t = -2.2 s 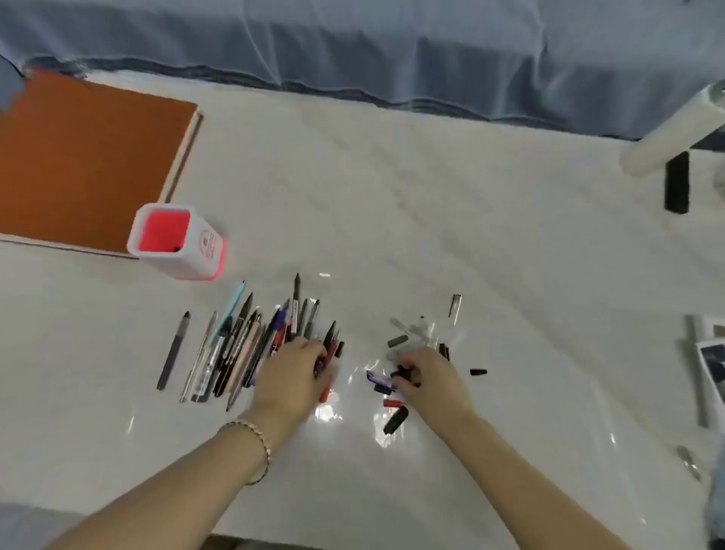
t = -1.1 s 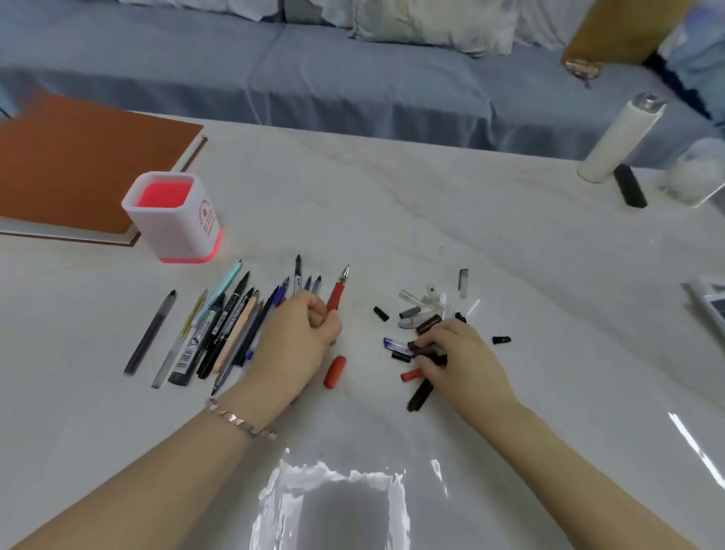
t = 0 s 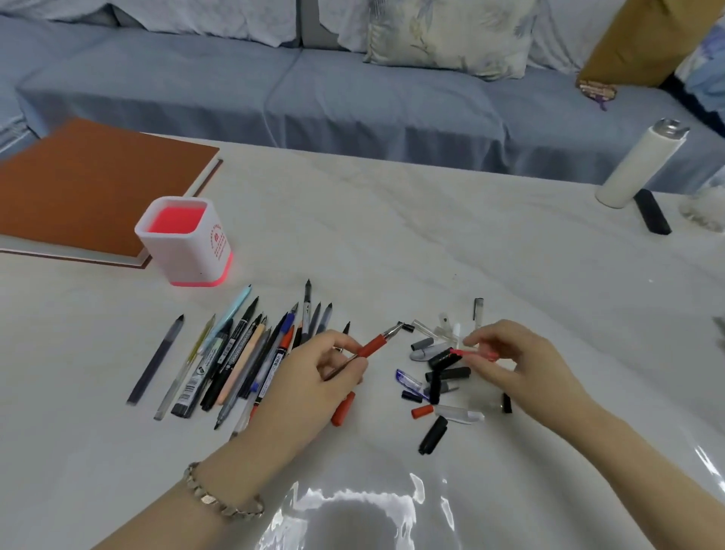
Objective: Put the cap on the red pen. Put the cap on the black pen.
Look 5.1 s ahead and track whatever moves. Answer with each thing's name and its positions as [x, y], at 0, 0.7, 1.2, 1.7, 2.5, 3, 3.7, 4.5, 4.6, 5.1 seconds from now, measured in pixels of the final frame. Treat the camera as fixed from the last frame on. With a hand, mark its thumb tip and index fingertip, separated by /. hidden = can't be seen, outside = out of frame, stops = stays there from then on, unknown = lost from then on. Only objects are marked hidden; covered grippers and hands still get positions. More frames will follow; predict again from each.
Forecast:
red pen: [346, 363] [357, 387] [384, 370] [377, 430] [356, 425] stops
red pen cap: [476, 354] [432, 350] [444, 331] [394, 375] [363, 369] stops
black twin-tip marker: [344, 332] [344, 332] [344, 332] [344, 332] [331, 358] [344, 373] [364, 401] [391, 419] [392, 409] [305, 367]
large black marker cap: hidden hidden hidden [440, 358] [448, 367] [446, 365] [444, 363] [432, 388] [419, 386] [273, 332]
left hand: [364, 357]/[368, 350] [371, 390]/[379, 380] [394, 357]/[404, 372] [314, 401]/[314, 383] [324, 353]/[331, 351] [337, 387]/[340, 376] [345, 414]/[356, 407] [399, 408]/[389, 426] [409, 401]/[402, 406] [308, 350]/[308, 333]
right hand: [462, 354]/[463, 352] [420, 349]/[413, 343] [438, 331]/[420, 331] [376, 388]/[376, 369] [431, 362]/[424, 356] [437, 359]/[425, 355] [441, 358]/[421, 353] [417, 384]/[411, 386] [413, 381]/[399, 375] [414, 318]/[398, 306]

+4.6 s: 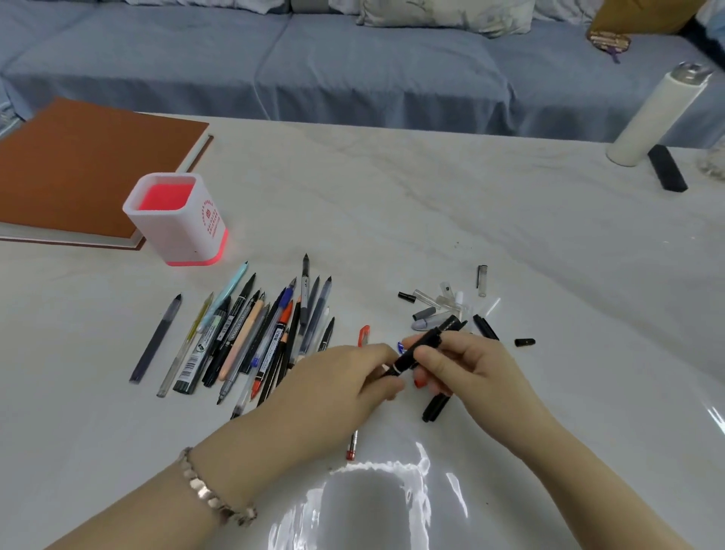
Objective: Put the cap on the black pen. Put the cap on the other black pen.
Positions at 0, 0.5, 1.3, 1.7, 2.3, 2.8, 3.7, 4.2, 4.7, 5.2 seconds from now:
black twin-tip marker: [385, 372] [297, 334] [314, 332] [323, 344] [381, 368] [368, 381] stops
large black marker cap: [417, 350] [267, 303] [265, 321] [271, 331] [355, 332] [374, 339] stops
small black marker cap: [406, 296] [403, 294] [404, 354] [399, 359] [417, 410] [362, 433] stops
black twin-tip marker: [325, 339] [325, 339] [325, 339] [325, 339] [325, 339] [321, 351] [332, 336] [379, 356] [378, 364] [384, 374]
large black marker cap: [485, 328] [485, 328] [485, 328] [485, 328] [485, 328] [485, 328] [483, 326] [475, 313] [437, 330] [426, 353]
left hand: [409, 368]/[402, 374] [304, 321]/[303, 304] [312, 322]/[313, 310] [331, 336]/[333, 320] [366, 369]/[367, 363] [328, 356]/[322, 348] [336, 346]/[345, 331] [378, 363]/[405, 345] [399, 363]/[412, 347] [388, 374]/[403, 383]
right hand: [413, 348]/[398, 342] [415, 287]/[398, 276] [402, 366]/[407, 353] [400, 369]/[405, 358] [404, 408]/[393, 401] [368, 397]/[369, 366] [482, 330]/[477, 308] [477, 320]/[485, 288] [439, 335]/[441, 313] [427, 354]/[423, 337]

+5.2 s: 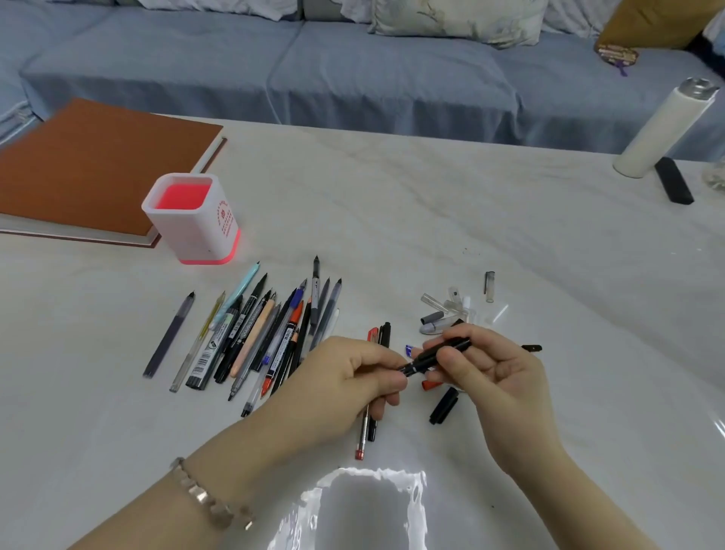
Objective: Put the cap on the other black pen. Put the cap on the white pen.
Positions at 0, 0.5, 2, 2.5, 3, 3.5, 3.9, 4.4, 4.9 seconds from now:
black twin-tip marker: [399, 373] [362, 338] [366, 360] [425, 362] [393, 384] stops
large black marker cap: [442, 353] [352, 293] [320, 343] [413, 319] [395, 338] stops
small black marker cap: [531, 348] [531, 348] [424, 380] [445, 421] [391, 435] stops
white pen: [330, 327] [330, 327] [330, 327] [330, 327] [335, 348] [336, 343] [339, 344] [383, 347] [395, 352]
white pen cap: [467, 304] [467, 304] [467, 304] [467, 304] [467, 304] [467, 296] [471, 292] [456, 320] [461, 321]
left hand: [400, 375]/[415, 383] [371, 319]/[376, 318] [370, 359]/[364, 346] [319, 352]/[306, 377] [328, 345]/[326, 351] [329, 344]/[338, 344] [343, 343]/[353, 341] [386, 351]/[398, 347] [392, 361]/[402, 358]
right hand: [440, 355]/[436, 338] [559, 354]/[537, 332] [420, 386]/[400, 368] [427, 379]/[434, 392] [414, 389]/[405, 371] [468, 293]/[468, 288] [468, 294]/[465, 294] [470, 312]/[457, 294] [474, 314]/[461, 297]

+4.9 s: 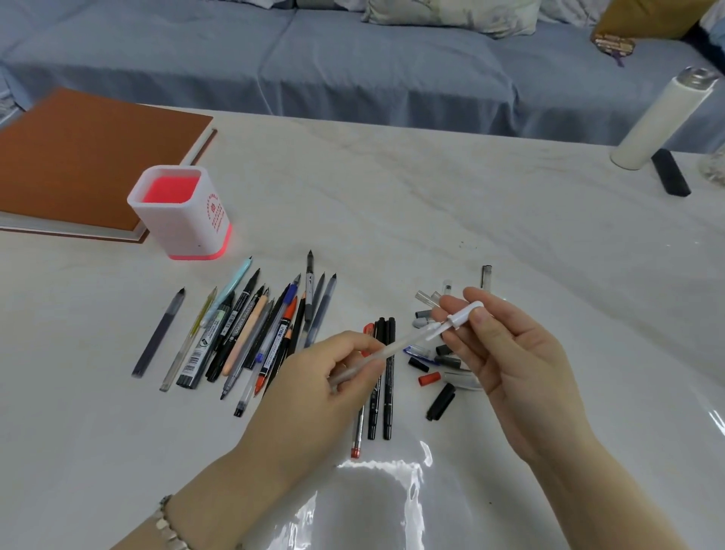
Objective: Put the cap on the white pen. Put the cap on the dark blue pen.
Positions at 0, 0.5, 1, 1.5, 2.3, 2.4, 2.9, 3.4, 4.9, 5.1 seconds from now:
white pen: [391, 349] [386, 363] [387, 380] [360, 389] [347, 395] stops
white pen cap: [459, 316] [437, 334] [435, 335] [375, 336] [365, 338] stops
dark blue pen: [322, 310] [322, 310] [322, 310] [336, 321] [333, 324] [338, 324] [365, 313] [383, 328] [365, 352] [372, 359]
long clear pen cap: [495, 371] [495, 371] [495, 371] [495, 371] [495, 371] [495, 371] [495, 371] [503, 376] [460, 337] [454, 345]
left hand: [388, 358]/[398, 355] [386, 366]/[404, 348] [363, 341]/[373, 353] [318, 330]/[320, 330] [319, 328]/[327, 336] [324, 329]/[333, 337] [349, 320]/[358, 324] [363, 335]/[374, 338] [347, 360]/[364, 349] [354, 366]/[368, 359]
right hand: [472, 309]/[459, 292] [445, 326]/[429, 316] [429, 329]/[425, 313] [358, 338]/[363, 305] [453, 300]/[442, 295] [459, 312]/[448, 319] [478, 292]/[475, 295] [491, 369]/[485, 363] [443, 345]/[445, 335] [436, 350]/[437, 347]

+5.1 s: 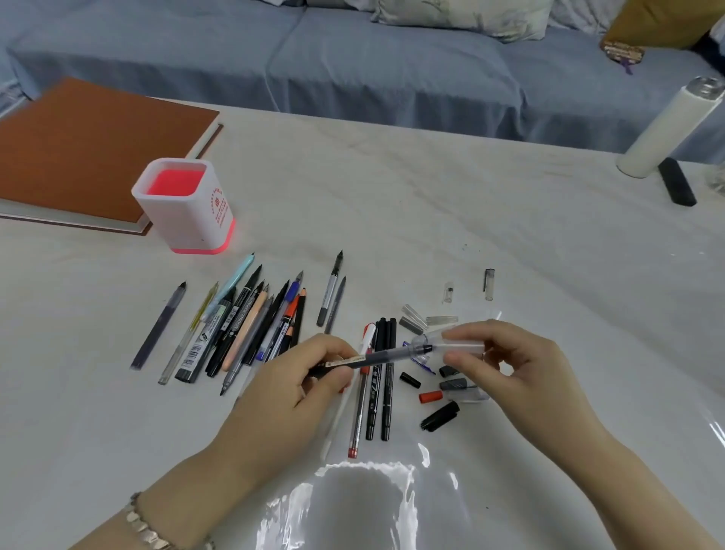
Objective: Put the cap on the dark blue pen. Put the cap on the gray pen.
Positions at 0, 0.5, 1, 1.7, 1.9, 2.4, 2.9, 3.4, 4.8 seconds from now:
dark blue pen: [374, 358] [372, 390] [389, 347] [322, 392] [351, 394] [361, 400] stops
long clear pen cap: [457, 347] [433, 382] [441, 324] [331, 331] [344, 348] stops
gray pen: [335, 305] [335, 305] [335, 305] [275, 304] [289, 308] [320, 327] [339, 331] [347, 327] [379, 351]
small clear pen cap: [449, 291] [449, 291] [449, 291] [449, 291] [449, 291] [449, 291] [449, 291] [453, 287] [438, 331]
left hand: [355, 365]/[369, 358] [344, 392]/[361, 394] [346, 346]/[346, 364] [259, 315]/[266, 336] [273, 320]/[282, 335] [311, 335]/[322, 341] [331, 341]/[343, 338] [336, 335]/[347, 332] [364, 361]/[384, 356]
right hand: [438, 352]/[439, 348] [408, 394]/[407, 382] [422, 324]/[413, 336] [324, 320]/[326, 295] [344, 324]/[347, 301] [414, 303]/[415, 294] [428, 324]/[424, 320] [437, 288]/[442, 278] [446, 324]/[438, 315]

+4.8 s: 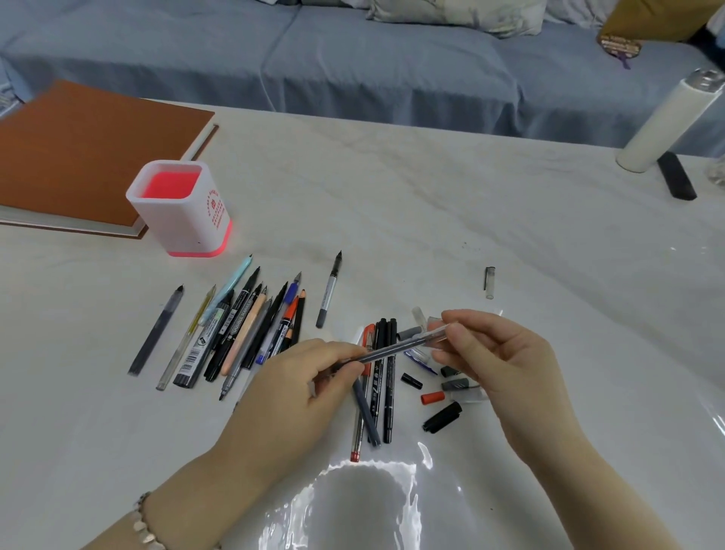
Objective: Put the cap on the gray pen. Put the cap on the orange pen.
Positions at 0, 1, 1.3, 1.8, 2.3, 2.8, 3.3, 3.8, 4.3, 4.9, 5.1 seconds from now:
gray pen: [379, 354] [398, 382] [351, 355] [369, 365] [372, 365] [365, 370] [364, 385] [355, 374] [399, 393] [382, 440] [382, 440]
small clear pen cap: [439, 332] [436, 370] [510, 352] [490, 358] stops
clear pen cap: [502, 384] [502, 384] [502, 384] [490, 380] [456, 338] [427, 344] [413, 366] [399, 350] [417, 339] hidden hidden
orange marker pen: [282, 329] [282, 329] [282, 329] [282, 329] [282, 329] [282, 329] [282, 329] [282, 329] [282, 318] [280, 334] [250, 328]
orange marker cap: [324, 366] [324, 366] [324, 366] [324, 366] [324, 366] [324, 366] [324, 366] [324, 366] [324, 366] [314, 370] [306, 369]
left hand: [365, 364]/[385, 359] [408, 381]/[403, 392] [352, 349]/[361, 376] [363, 364]/[381, 348] [370, 366]/[391, 355] [372, 370]/[394, 360] [360, 389]/[365, 399] [356, 379]/[365, 389] [278, 356]/[287, 349] [286, 344]/[276, 356] [262, 331]/[257, 344]
right hand: [447, 325]/[440, 316] [428, 372]/[427, 365] [517, 341]/[505, 347] [495, 378]/[484, 367] [459, 335]/[455, 335] [431, 334]/[412, 337] [398, 362]/[383, 368] [381, 345]/[368, 351] [401, 317]/[406, 294] [319, 364]/[323, 342] [307, 370]/[313, 342]

